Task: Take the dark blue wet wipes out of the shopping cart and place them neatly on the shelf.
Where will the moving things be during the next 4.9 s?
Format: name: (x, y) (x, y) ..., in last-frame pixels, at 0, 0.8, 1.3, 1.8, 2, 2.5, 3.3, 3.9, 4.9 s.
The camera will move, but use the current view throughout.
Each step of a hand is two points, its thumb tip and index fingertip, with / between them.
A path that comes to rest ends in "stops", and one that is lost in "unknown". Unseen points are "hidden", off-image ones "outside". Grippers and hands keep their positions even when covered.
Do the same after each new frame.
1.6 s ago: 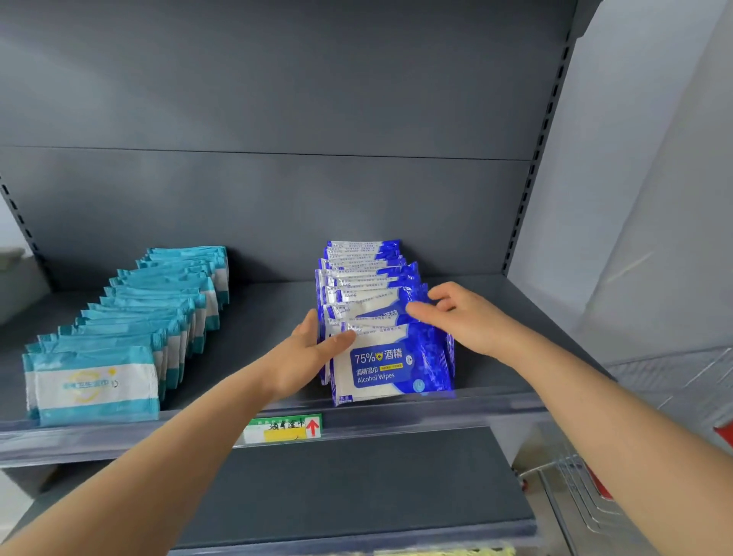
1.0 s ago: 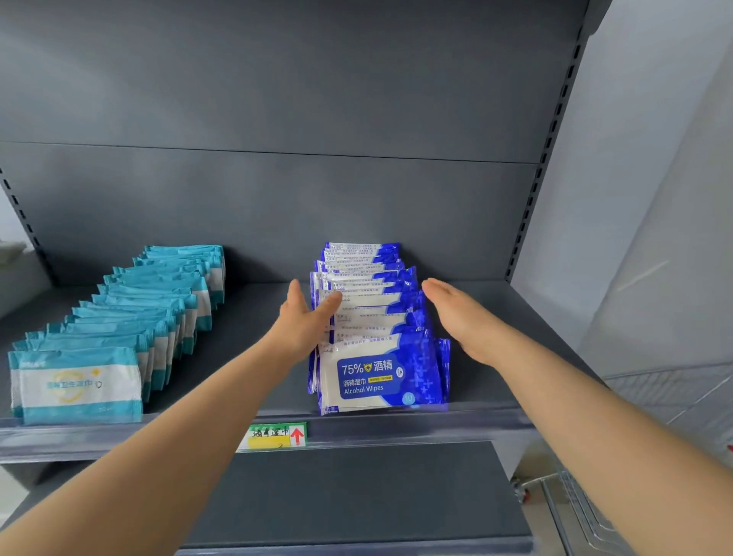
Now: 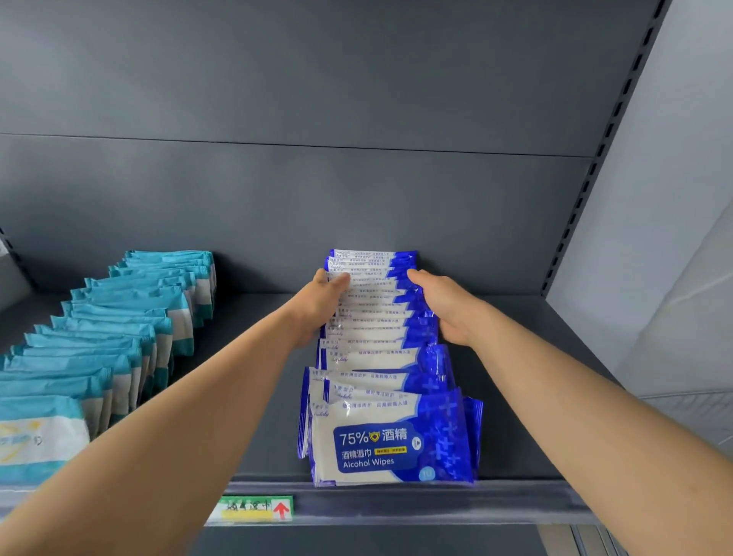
left hand: (349, 274)/(349, 283) (357, 299)/(335, 278) (368, 413)/(308, 321) (357, 435)/(333, 389) (359, 433)/(339, 391) (364, 427)/(341, 346) (336, 314)/(324, 297) (350, 298)/(356, 307) (360, 452)/(343, 384)
right hand: (405, 273)/(394, 286) (403, 287)/(428, 271) (410, 410)/(438, 310) (447, 388)/(441, 392) (446, 387)/(432, 368) (438, 347)/(420, 339) (435, 309)/(421, 297) (404, 300)/(389, 303) (409, 456)/(393, 368)

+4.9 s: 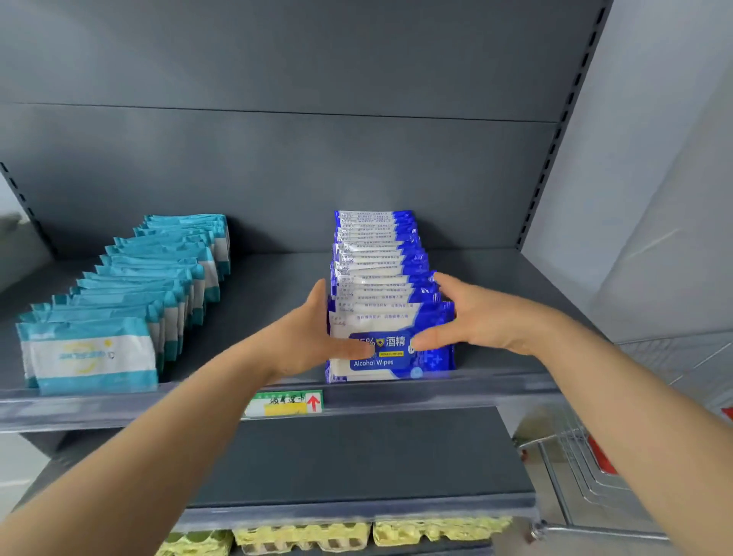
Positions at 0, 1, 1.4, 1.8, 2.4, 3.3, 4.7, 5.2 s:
row of dark blue wet wipe packs: (384, 295) (398, 286) stops
row of teal wet wipe packs: (135, 298) (135, 298) (131, 304) (145, 302) (170, 301) (190, 314) (194, 315) (167, 304)
left hand: (376, 352)/(357, 307) (241, 311)/(228, 287) (59, 367)/(26, 303) (76, 344)/(80, 316) (89, 256)/(108, 275) (127, 242)/(148, 248) (131, 212)/(162, 236) (102, 265)/(130, 274)
right hand: (414, 350)/(398, 292) (334, 289)/(346, 267) (118, 354)/(160, 319) (111, 344)/(160, 283) (154, 263)/(187, 257) (204, 233)/(190, 244) (186, 220)/(187, 230) (141, 252)/(165, 267)

